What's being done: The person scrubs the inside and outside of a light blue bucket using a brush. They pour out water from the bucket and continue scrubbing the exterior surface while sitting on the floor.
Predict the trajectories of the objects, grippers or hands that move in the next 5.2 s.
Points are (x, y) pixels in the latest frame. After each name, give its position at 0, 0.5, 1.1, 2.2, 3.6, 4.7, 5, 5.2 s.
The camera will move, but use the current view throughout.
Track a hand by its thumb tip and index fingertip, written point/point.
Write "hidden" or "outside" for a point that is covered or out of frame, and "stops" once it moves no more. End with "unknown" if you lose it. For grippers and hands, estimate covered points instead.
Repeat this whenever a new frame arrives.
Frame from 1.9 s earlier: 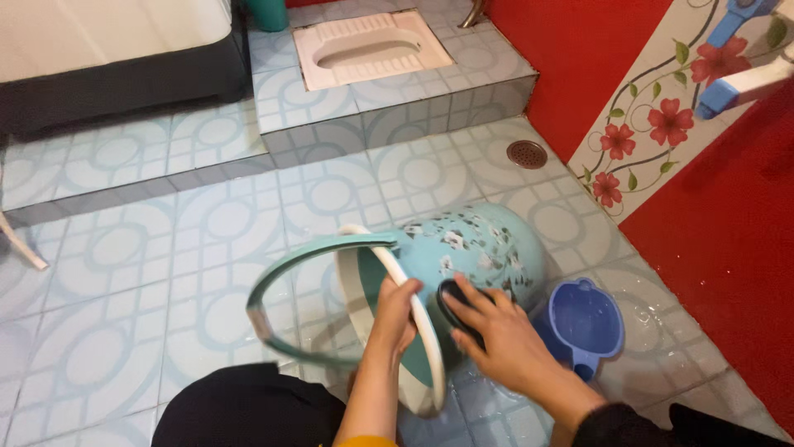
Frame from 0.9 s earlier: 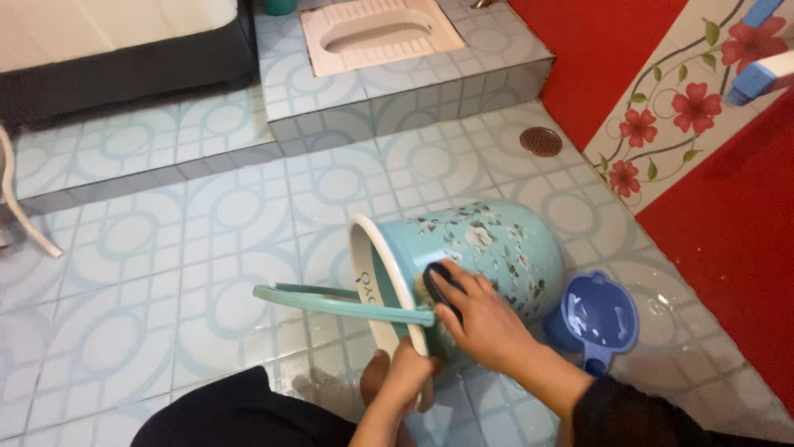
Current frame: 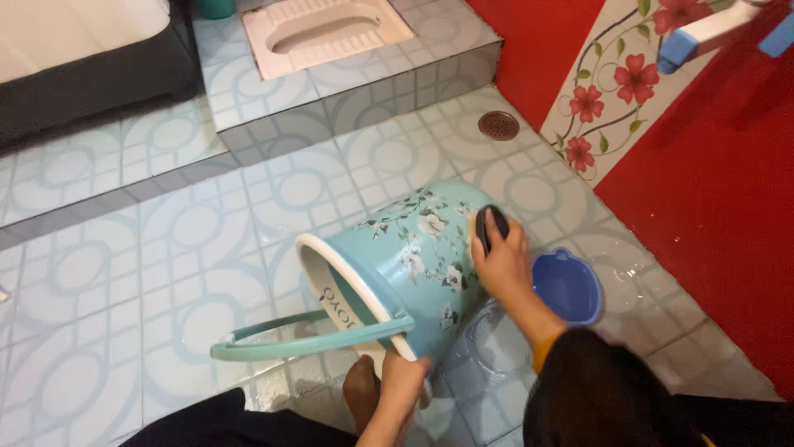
light blue floral bucket: (399, 271) (407, 269) (406, 273) (409, 249) (420, 269) (410, 268) (410, 266) (405, 258)
black scrub brush: (490, 231) (513, 241) (497, 228) (430, 303) (415, 284) (415, 281) (528, 239) (433, 291)
left hand: (425, 362)/(417, 346) (432, 368)/(419, 349) (441, 371)/(429, 358) (403, 289)/(394, 272) (422, 345)/(420, 338) (429, 344)/(429, 337) (430, 350)/(423, 339) (427, 343)/(425, 332)
right hand: (473, 239)/(488, 206) (492, 249)/(512, 221) (479, 238)/(511, 225) (424, 327)/(418, 283) (410, 297)/(415, 258) (410, 296)/(412, 255) (512, 231)/(533, 211) (429, 304)/(441, 265)

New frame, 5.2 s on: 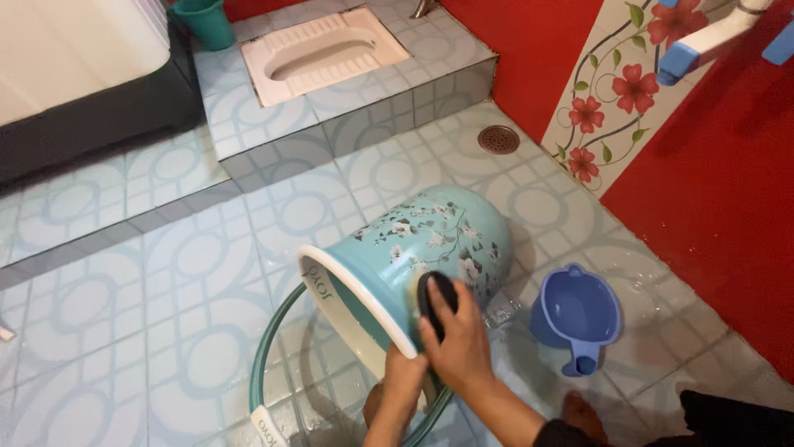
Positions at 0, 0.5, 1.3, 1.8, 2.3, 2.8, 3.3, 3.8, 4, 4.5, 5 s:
light blue floral bucket: (404, 271) (410, 273) (402, 285) (407, 283) (410, 281) (421, 270) (405, 272) (416, 275) (416, 275) (421, 275) (375, 325)
black scrub brush: (435, 303) (421, 287) (474, 204) (457, 209) (467, 200) (496, 233) (466, 234) (466, 237) (473, 217) (452, 203) (441, 273)
left hand: (432, 356)/(429, 344) (435, 357)/(435, 349) (441, 362)/(437, 353) (443, 360)/(439, 356) (443, 363)/(431, 346) (433, 393)/(418, 366) (423, 330)/(420, 332) (434, 353)/(428, 343) (436, 355)/(431, 345) (418, 349)/(414, 332) (344, 246)/(309, 222)
right hand: (432, 317)/(442, 276) (418, 304)/(423, 262) (452, 216)/(465, 191) (439, 225)/(450, 196) (443, 209)/(457, 185) (477, 249)/(487, 217) (453, 249)/(461, 219) (454, 252)/(461, 218) (453, 223)/(484, 206) (437, 211)/(447, 188) (432, 262)/(430, 248)

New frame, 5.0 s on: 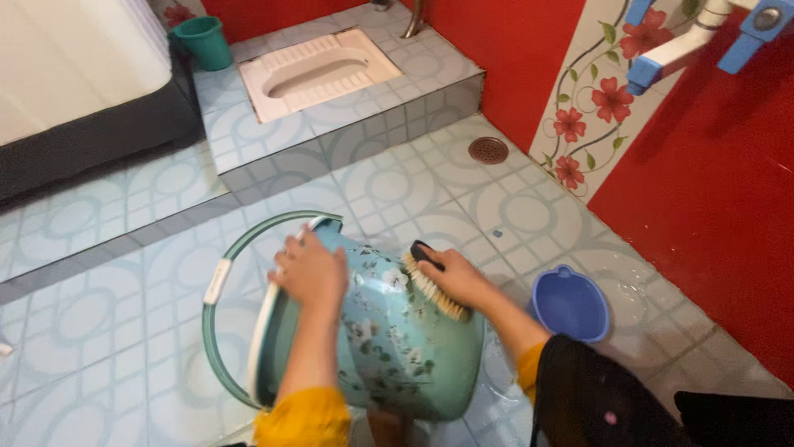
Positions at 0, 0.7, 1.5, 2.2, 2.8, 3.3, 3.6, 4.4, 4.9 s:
light blue floral bucket: (370, 329) (356, 316) (362, 311) (365, 300) (396, 266) (390, 291) (375, 281) (368, 297) (372, 293)
black scrub brush: (433, 277) (435, 323) (450, 341) (465, 297) (445, 331) (490, 283) (459, 333) (474, 338) (489, 328)
left hand: (338, 254)/(304, 232) (309, 242)/(281, 255) (309, 236)/(288, 247) (301, 240)/(281, 253) (308, 260)/(299, 270) (309, 305)/(296, 306) (341, 205)/(299, 199) (363, 210)/(327, 211) (362, 211)/(325, 214)
right hand: (423, 266)/(421, 253) (427, 353)/(424, 301) (437, 367)/(439, 316) (451, 300)/(462, 271) (437, 359)/(437, 313) (478, 304)/(485, 264) (453, 366)/(445, 311) (468, 376)/(459, 328) (468, 358)/(477, 311)

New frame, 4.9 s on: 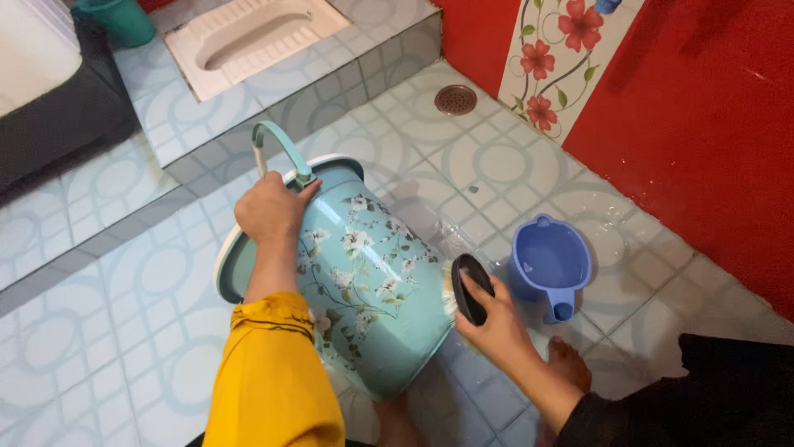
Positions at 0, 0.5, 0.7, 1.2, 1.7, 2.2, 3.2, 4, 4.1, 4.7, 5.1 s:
light blue floral bucket: (345, 271) (342, 273) (348, 273) (343, 273) (346, 270) (345, 275) (344, 276) (340, 281) (347, 280) (348, 291) (384, 287)
black scrub brush: (468, 289) (464, 286) (425, 352) (452, 309) (459, 263) (467, 275) (439, 261) (431, 287) (449, 263) (457, 271) (460, 260)
left hand: (320, 186)/(279, 196) (316, 187)/(279, 197) (318, 187)/(280, 197) (315, 189)/(276, 198) (313, 189)/(275, 201) (314, 191)/(277, 201) (311, 193)/(274, 205) (314, 197)/(277, 208) (313, 200)/(277, 211) (309, 205)/(271, 218) (287, 269)/(251, 272)
right hand: (450, 322)/(454, 273) (453, 311)/(460, 269) (429, 386)/(413, 331) (442, 338)/(442, 285) (434, 305)/(460, 261) (448, 294)/(452, 256) (419, 276)/(427, 237) (415, 325)/(419, 272) (430, 280)/(441, 247) (437, 264)/(445, 243) (449, 287)/(450, 240)

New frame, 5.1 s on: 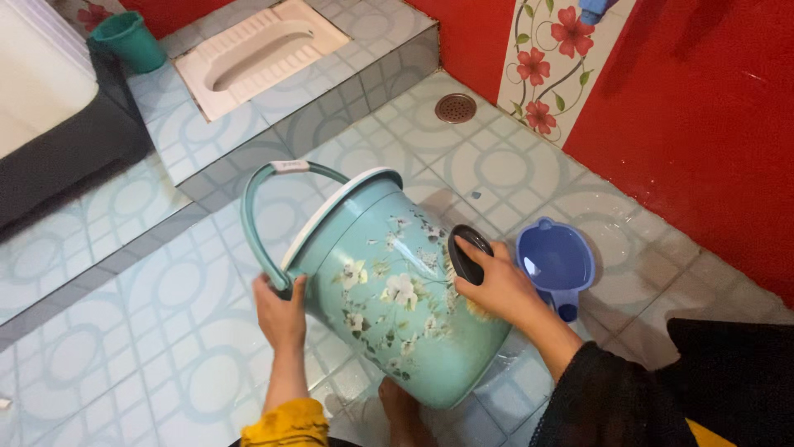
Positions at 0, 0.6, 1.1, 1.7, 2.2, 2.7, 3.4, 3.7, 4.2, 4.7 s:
light blue floral bucket: (395, 286) (387, 287) (385, 287) (386, 278) (379, 283) (376, 281) (368, 281) (369, 279) (369, 282) (374, 284)
black scrub brush: (468, 257) (451, 328) (449, 336) (446, 318) (431, 341) (432, 337) (455, 279) (443, 284) (446, 281) (470, 224)
left hand: (301, 270)/(267, 274) (333, 206)/(310, 219) (328, 205)/(307, 218) (315, 208)/(295, 224) (308, 213)/(289, 231) (304, 212)/(284, 230) (294, 220)/(274, 239) (292, 216)/(274, 235) (297, 215)/(278, 232) (295, 220)/(274, 238)
right hand: (458, 283)/(458, 238) (447, 368)/(436, 306) (443, 383)/(432, 316) (442, 355)/(430, 295) (433, 376)/(419, 313) (433, 381)/(415, 314) (444, 314)/(444, 257) (432, 319)/(432, 265) (436, 319)/(438, 267) (453, 239)/(458, 205)

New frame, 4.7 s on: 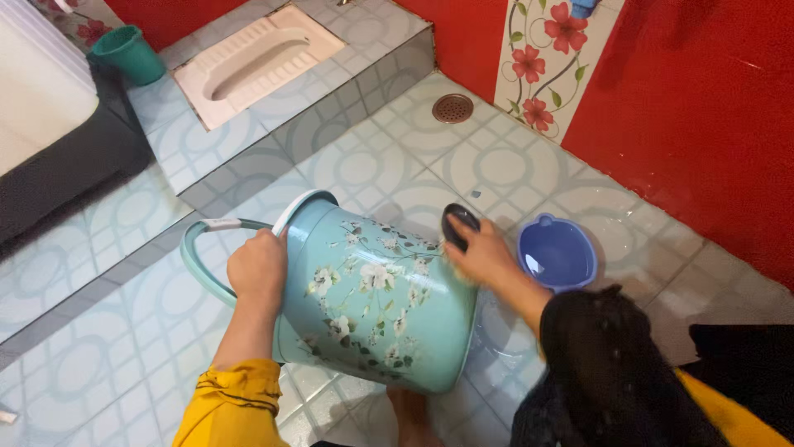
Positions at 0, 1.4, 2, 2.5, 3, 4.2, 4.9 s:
light blue floral bucket: (367, 293) (362, 289) (343, 275) (345, 284) (342, 283) (350, 275) (359, 293)
black scrub brush: (460, 231) (419, 323) (467, 243) (403, 317) (419, 316) (474, 232) (549, 242)
left hand: (288, 231)/(268, 250) (283, 230)/(264, 249) (259, 263)/(248, 274) (281, 217)/(259, 233) (278, 222)/(260, 237) (291, 210)/(272, 226) (285, 229)/(267, 245)
right hand: (443, 247)/(448, 213) (414, 355)/(400, 308) (455, 246)/(449, 213) (424, 356)/(387, 316) (424, 345)/(406, 305) (470, 248)/(465, 230) (558, 222)/(546, 228)

